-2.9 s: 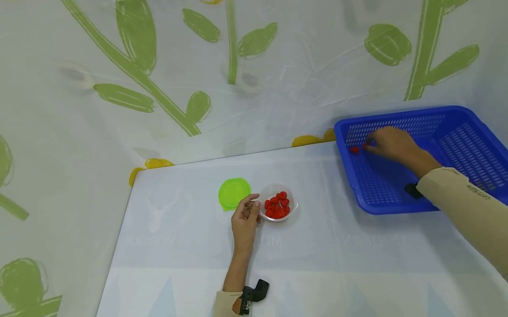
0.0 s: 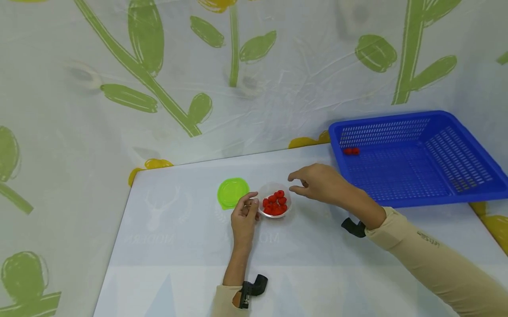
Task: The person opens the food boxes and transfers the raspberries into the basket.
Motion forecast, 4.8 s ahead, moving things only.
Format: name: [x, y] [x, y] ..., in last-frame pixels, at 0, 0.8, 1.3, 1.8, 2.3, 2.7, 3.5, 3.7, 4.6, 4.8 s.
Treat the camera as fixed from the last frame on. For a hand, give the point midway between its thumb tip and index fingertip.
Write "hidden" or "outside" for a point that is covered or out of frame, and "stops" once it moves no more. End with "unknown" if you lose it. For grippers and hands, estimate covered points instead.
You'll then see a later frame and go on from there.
red raspberry: [271, 199] [271, 199] [271, 199] [272, 199] [272, 198] [274, 192] [293, 182] [301, 179] [328, 161] [333, 158]
right hand: [289, 188] [276, 197] [273, 202] [274, 201] [274, 201] [274, 198] [293, 185] [300, 183] [328, 165] [335, 161]

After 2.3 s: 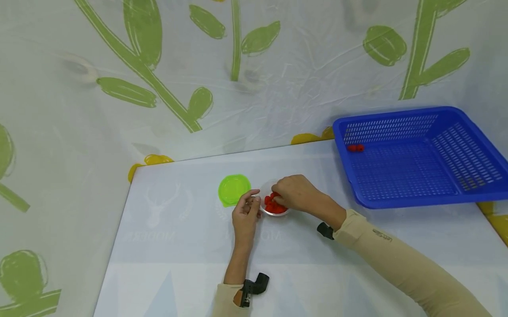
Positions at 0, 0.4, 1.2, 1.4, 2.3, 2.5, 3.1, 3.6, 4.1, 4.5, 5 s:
red raspberry: [274, 195] [276, 190] [296, 180] [304, 177] [332, 158] [338, 156] [355, 145] [368, 139] [373, 135] stops
right hand: [276, 199] [276, 196] [296, 183] [303, 181] [333, 163] [340, 159] [358, 151] [369, 143] [373, 138] [374, 136] [373, 140]

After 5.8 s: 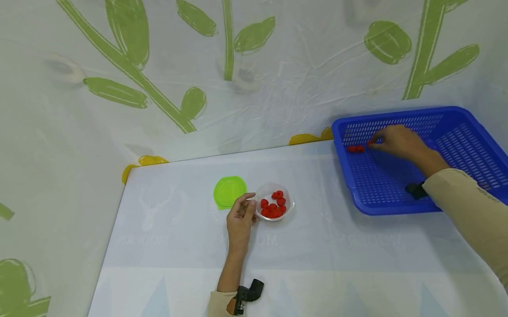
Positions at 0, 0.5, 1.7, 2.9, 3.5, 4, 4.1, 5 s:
right hand: [371, 147] [370, 148] [369, 144] [317, 178] [292, 193] [282, 197] stops

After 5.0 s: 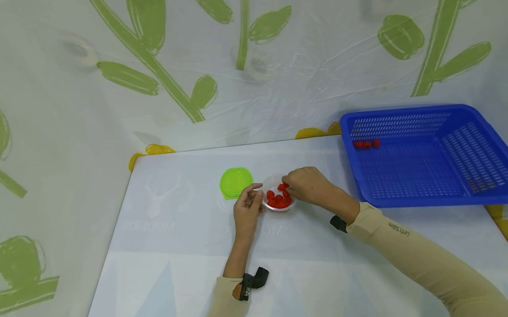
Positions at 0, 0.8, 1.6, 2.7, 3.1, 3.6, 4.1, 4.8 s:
red raspberry: [286, 186] [294, 179] [340, 152] [383, 129] [389, 129] [393, 130] [390, 136] [388, 140]
right hand: [288, 190] [294, 183] [341, 156] [382, 131] [388, 129] [392, 131] [390, 138] [388, 142]

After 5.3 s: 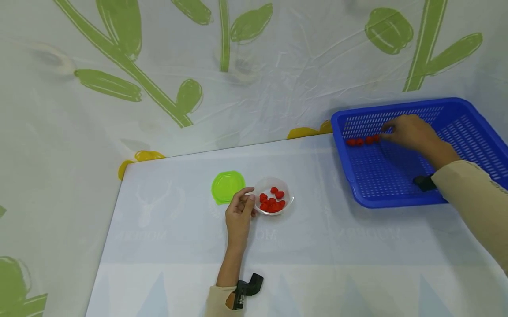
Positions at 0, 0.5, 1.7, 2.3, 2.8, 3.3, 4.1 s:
red raspberry: hidden hidden hidden hidden hidden [265, 203] [275, 197]
right hand: [381, 135] [377, 132] [310, 176] [277, 196] [265, 205] [265, 210] [273, 203]

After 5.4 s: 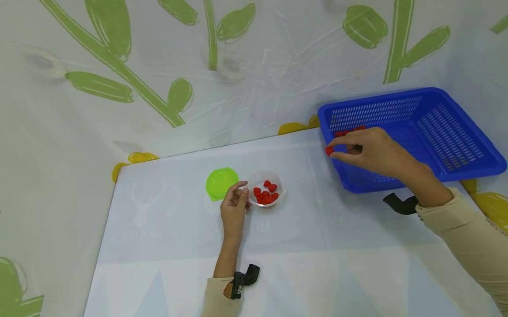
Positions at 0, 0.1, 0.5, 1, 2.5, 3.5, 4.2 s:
red raspberry: [329, 151] [337, 146] [359, 128] [372, 120] [373, 124] [369, 129] hidden
right hand: [333, 155] [341, 151] [361, 130] [373, 119] [373, 126] [371, 131] [359, 128]

